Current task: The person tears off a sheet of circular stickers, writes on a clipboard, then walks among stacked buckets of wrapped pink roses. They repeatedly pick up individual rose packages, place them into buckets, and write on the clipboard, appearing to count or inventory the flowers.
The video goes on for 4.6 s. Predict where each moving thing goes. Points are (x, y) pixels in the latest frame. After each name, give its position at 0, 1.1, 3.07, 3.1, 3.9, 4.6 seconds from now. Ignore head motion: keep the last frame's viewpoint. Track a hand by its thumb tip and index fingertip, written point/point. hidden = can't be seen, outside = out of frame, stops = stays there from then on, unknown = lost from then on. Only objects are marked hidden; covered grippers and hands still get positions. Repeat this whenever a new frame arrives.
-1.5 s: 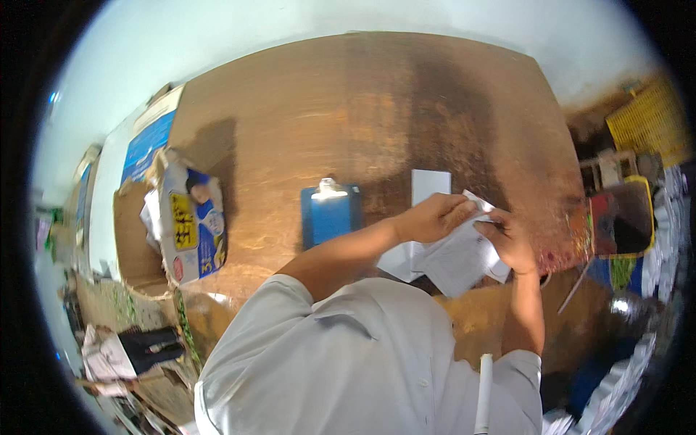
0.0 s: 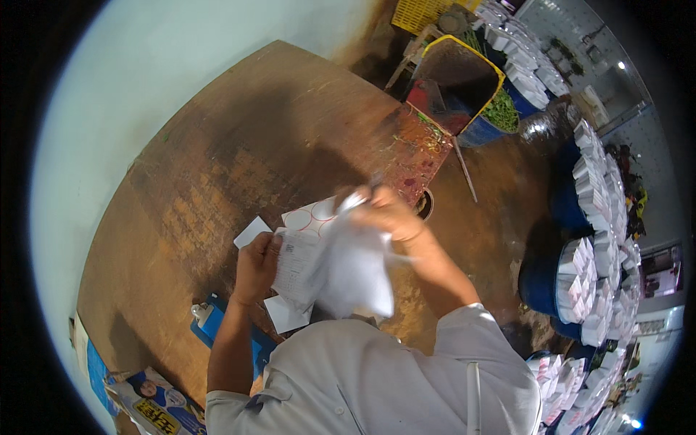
stack of white paper slips: (346, 263) (327, 237) (287, 274) (287, 272) (294, 267) (284, 276)
pen with black grip: (375, 183) (347, 166) (287, 224) (289, 223) (308, 212) (283, 230)
left hand: (278, 239)/(278, 246) (290, 271)/(285, 274) (262, 240)/(277, 246) (260, 242)/(275, 246) (253, 280)/(245, 292) (263, 248)/(271, 250)
right hand: (353, 213)/(348, 212) (338, 191)/(346, 188) (284, 241)/(284, 235) (284, 238)/(285, 233) (300, 232)/(302, 232) (277, 250)/(273, 242)

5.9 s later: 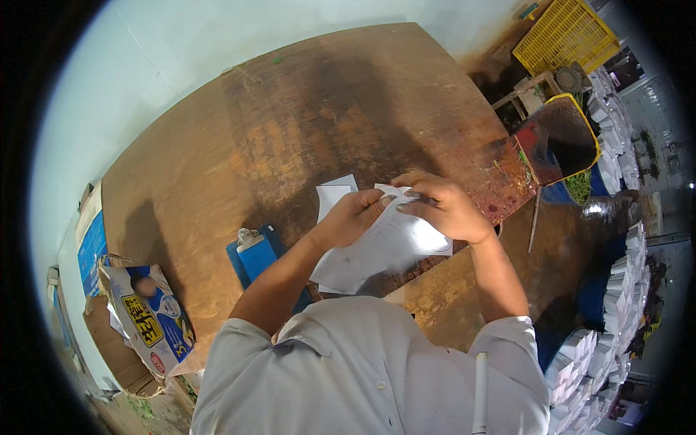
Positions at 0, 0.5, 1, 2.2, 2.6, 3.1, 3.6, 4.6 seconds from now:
stack of white paper slips: (383, 241) (402, 235) (462, 196) (394, 233) (435, 194) (459, 226) (463, 214) (300, 281)
pen with black grip: (415, 196) (428, 183) hidden (435, 178) (470, 189) (510, 203) (526, 188) (325, 268)
left hand: (387, 203)/(385, 212) (354, 250)/(352, 253) (325, 221)/(322, 232) (347, 238)/(348, 239) (334, 231)/(332, 237) (320, 210)/(323, 207) (329, 188)/(312, 167) (309, 291)/(306, 280)
right hand: (407, 209)/(407, 200) (417, 194)/(416, 189) (494, 191)/(495, 188) (421, 200)/(419, 188) (470, 186)/(468, 183) (491, 211)/(490, 214) (497, 200)/(501, 204) (314, 279)/(322, 278)

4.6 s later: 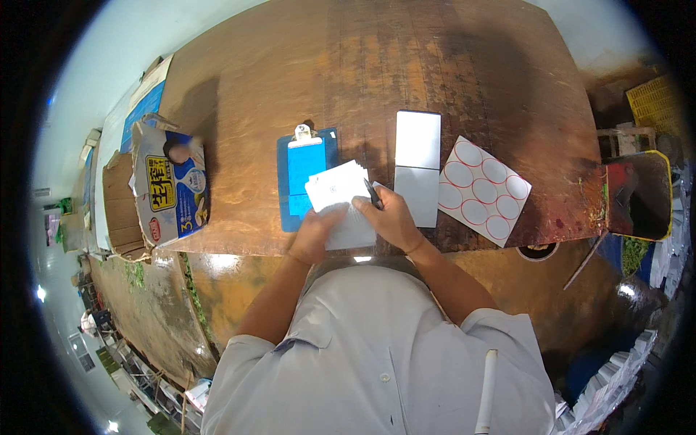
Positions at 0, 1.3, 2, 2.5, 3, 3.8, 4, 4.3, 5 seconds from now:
stack of white paper slips: (340, 198) (531, 153) stops
sheet of red-ringed circular stickers: (483, 190) (479, 191) (486, 211) (343, 201) (305, 199) (311, 188) (267, 189) (250, 189) (257, 160)
pen with black grip: (373, 195) (492, 162) (546, 219) (441, 193) (357, 199) (379, 177) (326, 181) (306, 145) hidden
left hand: (345, 212)/(347, 201) (433, 232)/(445, 205) (446, 197)/(456, 191) (335, 191)/(330, 200) (339, 231)/(348, 211) (305, 158)/(323, 135) (251, 139)/(276, 124) (259, 166)/(262, 154) (222, 186)/(219, 175)
right hand: (357, 201)/(365, 205) (490, 172)/(500, 159) (523, 213)/(519, 213) (426, 193)/(431, 191) (336, 197)/(335, 210) (352, 176)/(360, 199) (312, 172)/(334, 176) (300, 148)/(304, 141) (343, 111)/(335, 98)

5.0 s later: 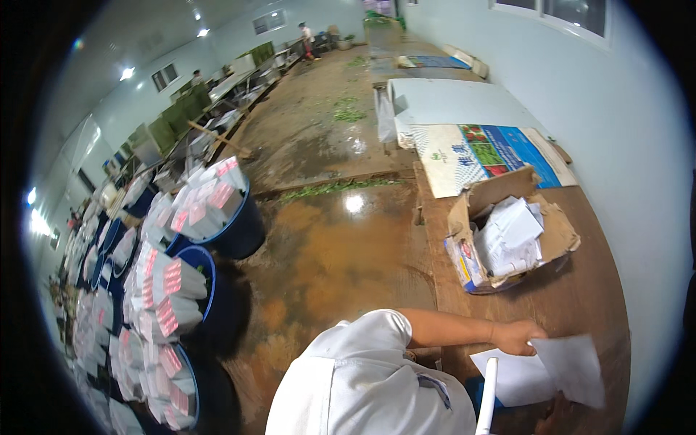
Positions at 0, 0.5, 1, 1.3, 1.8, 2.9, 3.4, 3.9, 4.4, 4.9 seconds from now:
sheet of red-ringed circular stickers: (541, 372) (500, 381) (478, 395) (495, 387) (489, 386) (491, 386) (490, 387) (492, 382) (492, 379) (477, 381)
pen with black grip: hidden hidden (474, 428) (485, 429) (486, 425) (489, 430) (480, 425) (471, 420) (462, 414) (479, 429)
left hand: (532, 356)/(539, 351) (492, 350)/(500, 351) (451, 377)/(463, 377) (471, 372)/(471, 365) (466, 367)/(464, 360) (452, 393)/(474, 383) (447, 391)/(473, 381) (447, 375)/(470, 365) (453, 382)/(474, 369) (444, 400)/(463, 397)
right hand: (554, 401)/(561, 391) (516, 412)/(517, 410) (466, 427)/(473, 424) (483, 420)/(471, 428) (480, 419)/(471, 429) (487, 424)/(491, 426) (449, 406)/(468, 394) (455, 428)/(474, 416) (460, 427)/(476, 421) outside/(484, 427)

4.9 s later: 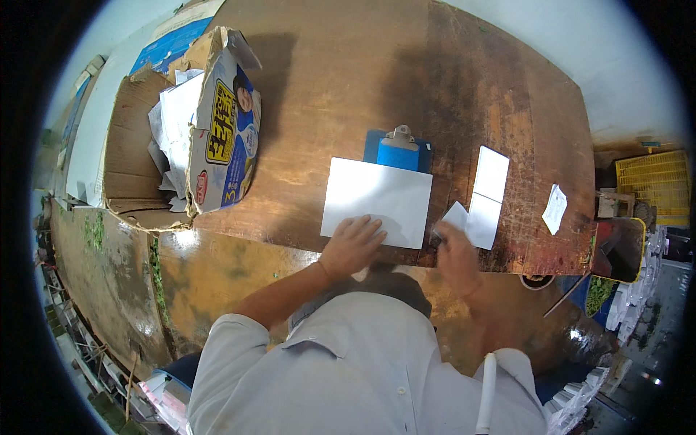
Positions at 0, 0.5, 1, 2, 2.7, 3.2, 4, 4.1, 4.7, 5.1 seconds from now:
sheet of red-ringed circular stickers: (376, 202) (373, 197) (388, 202) (407, 185) (401, 186) (412, 177) stops
pen with black grip: (438, 234) (377, 103) (376, 106) (372, 87) (436, 133) (427, 130) (425, 145) (424, 147) (413, 152) (412, 152)
blue clipboard: (397, 159) (397, 159) (399, 145) (388, 141) (407, 128) stops
left hand: (377, 256)/(384, 233) (365, 238)/(369, 226) (351, 195)/(355, 199) (407, 190)/(391, 164) (381, 186)/(379, 156) (396, 178)/(393, 144) (384, 175)/(382, 135) (382, 170)/(382, 135) (382, 162)/(380, 138) (382, 161)/(380, 137)
right hand: (443, 244)/(439, 226) (385, 109)/(390, 107) (383, 112)/(388, 111) (382, 96)/(385, 93) (442, 146)/(431, 131) (443, 136)/(426, 134) (411, 126)/(404, 123) (406, 130)/(402, 127) (400, 140)/(397, 138) (399, 140)/(396, 138)

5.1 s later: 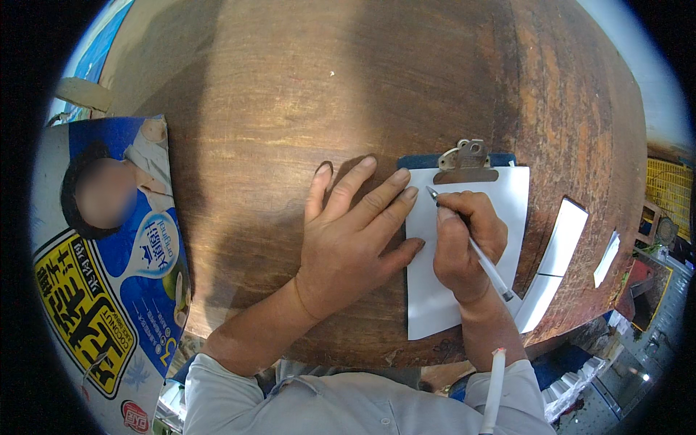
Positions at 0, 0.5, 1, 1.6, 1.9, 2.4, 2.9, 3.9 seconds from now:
pen with black grip: (473, 246) (478, 246) (478, 246) (482, 247) (484, 245) (483, 245) (499, 233) (495, 228)
right hand: (449, 211)/(443, 203) (448, 214)/(441, 208) (452, 216)/(442, 211) (459, 209)/(447, 206) (461, 209)/(449, 208) (455, 214)/(447, 210) (488, 207)/(475, 195) (477, 197)/(473, 182)

